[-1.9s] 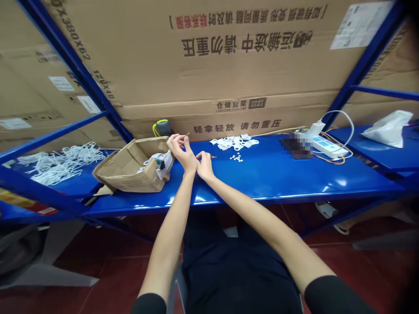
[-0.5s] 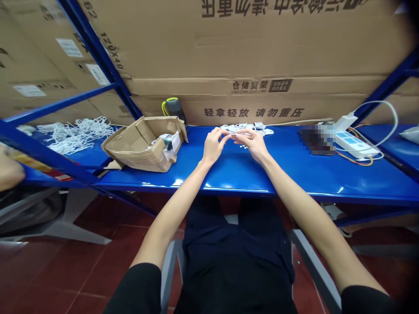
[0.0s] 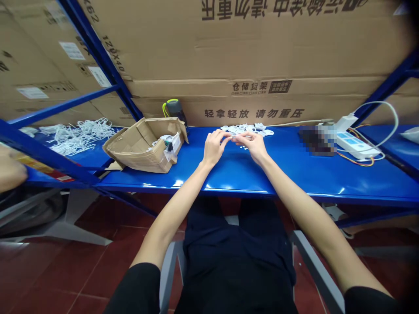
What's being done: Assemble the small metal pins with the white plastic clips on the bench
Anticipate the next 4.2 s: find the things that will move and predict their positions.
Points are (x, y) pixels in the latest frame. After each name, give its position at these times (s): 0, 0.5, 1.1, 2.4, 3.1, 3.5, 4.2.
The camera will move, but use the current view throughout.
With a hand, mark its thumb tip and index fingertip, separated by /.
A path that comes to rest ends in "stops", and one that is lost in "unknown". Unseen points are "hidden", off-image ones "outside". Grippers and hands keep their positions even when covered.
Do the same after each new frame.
small metal pin: (232, 136) (232, 138) (231, 138) (233, 138) (231, 153) (229, 160) (230, 159)
small white plastic clip: (234, 138) (234, 139) (232, 138) (232, 138) (229, 153) (227, 160) (227, 159)
left hand: (232, 137)/(231, 138) (232, 140)/(232, 141) (232, 137)/(232, 139) (231, 138)/(232, 139) (220, 141)/(223, 136) (219, 144)/(223, 144) (218, 145)/(223, 145)
right hand: (235, 136)/(237, 138) (232, 139)/(236, 141) (234, 138)/(236, 138) (232, 140)/(233, 141) (230, 153)/(230, 154) (229, 160)/(229, 161) (230, 161)/(229, 162)

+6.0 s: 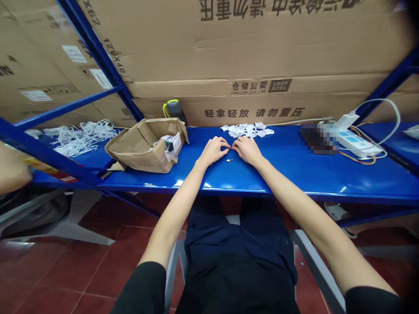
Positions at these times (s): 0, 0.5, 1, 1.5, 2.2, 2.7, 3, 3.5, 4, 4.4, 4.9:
small metal pin: (230, 147) (230, 147) (228, 139) (231, 142) stops
small white plastic clip: hidden hidden (241, 146) (235, 142) stops
left hand: (228, 149)/(231, 149) (229, 146)/(229, 147) (224, 139)/(225, 141) (229, 141)/(229, 143) stops
right hand: (233, 146)/(232, 148) (234, 144)/(233, 145) (242, 145)/(240, 146) (234, 141)/(236, 142) (236, 143)/(235, 144) (236, 145)/(232, 144) (234, 145)/(230, 143) (231, 140)/(234, 141) (229, 140)/(233, 143) stops

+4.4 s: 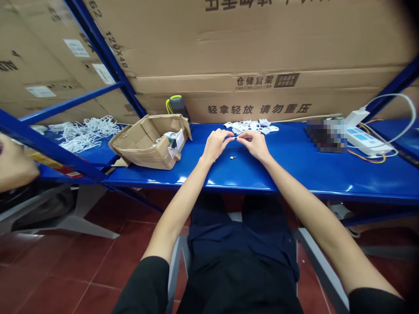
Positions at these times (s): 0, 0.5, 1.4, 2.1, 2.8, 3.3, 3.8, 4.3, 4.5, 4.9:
small metal pin: (236, 138) (236, 139) (233, 154) stops
small white plastic clip: (236, 138) (236, 139) (231, 154) stops
left hand: (234, 137)/(234, 137) (234, 138)/(234, 140) (226, 134)/(229, 133) (226, 136)/(229, 134) (228, 141)/(231, 142) (231, 145)/(233, 142) (226, 140)/(229, 138) (221, 141)/(224, 140) (217, 141)/(222, 142) (224, 143)/(227, 143)
right hand: (234, 138)/(237, 139) (235, 138)/(236, 141) (233, 154)/(232, 155) (234, 154)/(233, 154) (241, 142)/(237, 141) (238, 146)/(238, 139) (254, 138)/(248, 136) (249, 143)/(247, 144) (249, 142)/(246, 144) (247, 139)/(244, 141)

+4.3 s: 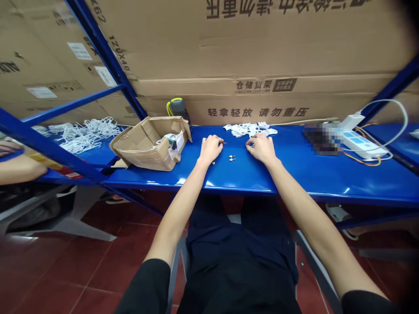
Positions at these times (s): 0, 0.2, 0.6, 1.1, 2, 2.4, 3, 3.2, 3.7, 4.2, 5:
small metal pin: (224, 142) (224, 143) (227, 144) (229, 145) (234, 143) (235, 143) (238, 144) (238, 144) (237, 141) stops
left hand: (220, 143)/(224, 142) (217, 143)/(222, 144) (224, 145)/(227, 146) (226, 144)/(227, 146) (233, 142)/(232, 144) (233, 143)/(233, 144) (237, 145)/(236, 144) (238, 145)/(237, 145) (237, 142)/(234, 142) stops
right hand: (248, 145)/(247, 146) (248, 144)/(246, 146) (246, 142)/(244, 143) (243, 145)/(238, 143) (238, 144)/(236, 143) (240, 146)/(236, 144) (241, 146)/(235, 145) (241, 146)/(235, 145) (240, 145)/(236, 143) (240, 144)/(236, 143) (239, 141)/(234, 141)

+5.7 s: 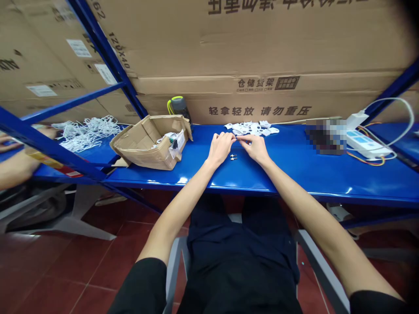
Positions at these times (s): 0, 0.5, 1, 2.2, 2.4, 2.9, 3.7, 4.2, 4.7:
small metal pin: (236, 138) (237, 138) (238, 139) (237, 145) (234, 150) stops
small white plastic clip: (237, 138) (239, 138) (238, 140) (235, 144) (232, 150) stops
left hand: (235, 139)/(234, 140) (237, 139)/(234, 140) (237, 140)/(235, 141) (229, 137)/(234, 133) (219, 137)/(225, 135) (217, 141)/(222, 143) (230, 147)/(234, 148) (232, 145)/(233, 145) (234, 137)/(235, 141)
right hand: (240, 141)/(235, 139) (240, 141)/(239, 139) (239, 141)/(238, 142) (234, 144)/(236, 146) (233, 149)/(233, 151) (233, 151)/(232, 153) (239, 146)/(237, 147) (239, 146)/(237, 148) (238, 139)/(236, 140)

